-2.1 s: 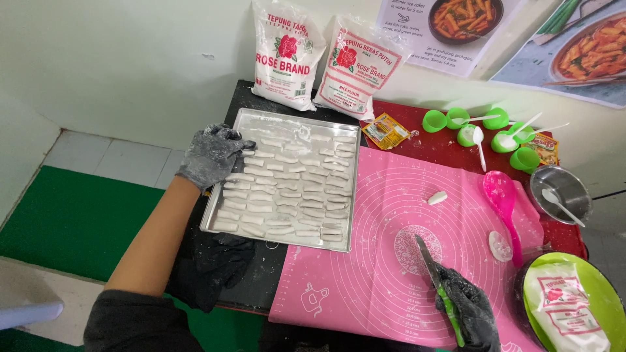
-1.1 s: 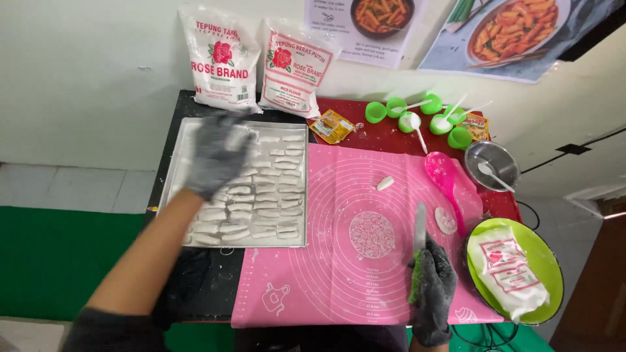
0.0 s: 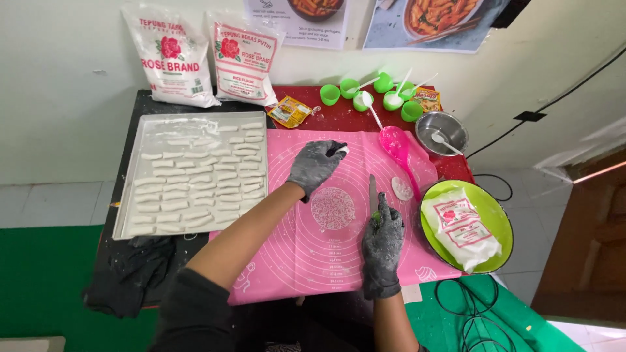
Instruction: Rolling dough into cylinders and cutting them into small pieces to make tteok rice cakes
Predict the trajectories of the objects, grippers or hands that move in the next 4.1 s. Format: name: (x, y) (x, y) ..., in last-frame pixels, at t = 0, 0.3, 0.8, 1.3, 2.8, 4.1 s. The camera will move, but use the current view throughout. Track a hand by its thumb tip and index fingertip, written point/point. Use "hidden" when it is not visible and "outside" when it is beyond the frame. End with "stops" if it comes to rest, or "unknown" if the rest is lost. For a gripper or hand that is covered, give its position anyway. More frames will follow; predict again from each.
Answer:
green-handled knife: (375, 211) (389, 205) (391, 190) (400, 207) stops
small white dough piece: (342, 150) (339, 167) (339, 175) (358, 185) hidden (351, 191)
left hand: (345, 155)/(343, 150) (342, 165)/(343, 161) (336, 158)/(337, 155) (330, 137)/(339, 129) (333, 140)/(335, 136) (319, 127)/(320, 125)
right hand: (375, 219)/(381, 193) (387, 210)/(395, 188) (388, 200)/(385, 177) (347, 190)/(354, 165) (359, 178)/(350, 164) (345, 132)/(355, 116)

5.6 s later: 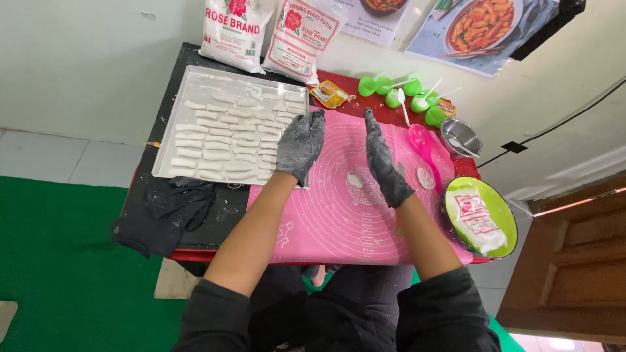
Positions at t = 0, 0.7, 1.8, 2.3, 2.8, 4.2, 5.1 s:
small white dough piece: (355, 181) (355, 181) hidden hidden (359, 160) (363, 166) (360, 165)
small white plastic spoon: (463, 147) (463, 147) (463, 146) (466, 141) (469, 136) (383, 168) (394, 160)
left hand: (323, 115)/(318, 116) (348, 149)/(344, 137) (359, 191)/(354, 182) (362, 173)/(364, 167) (359, 152)/(362, 164) (358, 154)/(367, 163) (356, 154)/(367, 161)
right hand: (364, 134)/(363, 113) (378, 131)/(380, 110) (459, 151)/(473, 150) (468, 152)/(477, 151) (470, 140)/(488, 143) (393, 175)/(392, 167) (406, 168)/(407, 162)

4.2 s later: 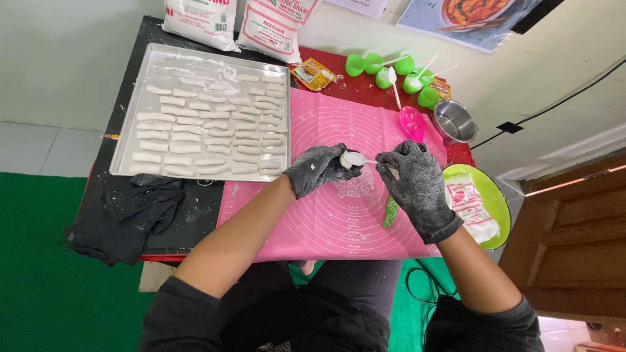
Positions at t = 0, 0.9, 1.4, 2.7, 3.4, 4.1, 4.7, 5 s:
small white dough piece: (345, 161) (343, 160) (336, 151) (328, 151) (331, 148) (330, 145) hidden hidden
small white plastic spoon: (369, 161) (382, 152) (465, 129) (456, 136) stops
round translucent white lid: (414, 167) (414, 167) (414, 167) (414, 167) (396, 152) (344, 139) (336, 151) (336, 149)
left hand: (343, 145)/(353, 153) (341, 145)/(353, 151) (343, 151)/(350, 146) (331, 139)/(341, 136) (334, 137)/(344, 135) (344, 151)/(341, 143) (337, 140)/(333, 142) (337, 143)/(337, 140)
right hand: (380, 167)/(380, 159) (394, 159)/(396, 152) (469, 135)/(479, 135) (421, 176)/(419, 166) (399, 152)/(401, 150) (350, 140)/(349, 140) (339, 144)/(340, 147) (341, 145)/(341, 149)

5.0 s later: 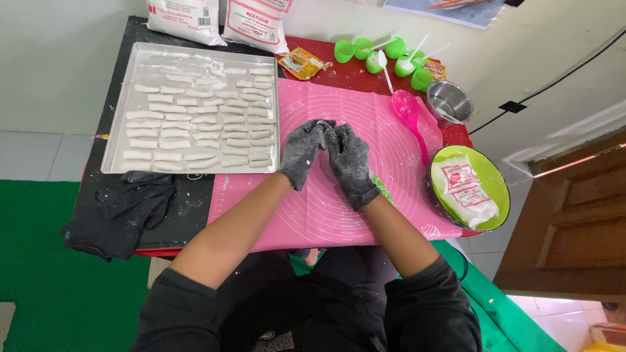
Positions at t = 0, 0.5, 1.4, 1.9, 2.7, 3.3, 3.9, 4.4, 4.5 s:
left hand: (326, 131)/(327, 128) (324, 130)/(326, 121) (325, 128)/(321, 132) (324, 128)/(319, 129) (328, 123)/(328, 115) (322, 124)/(321, 120) (325, 123)/(325, 121) stops

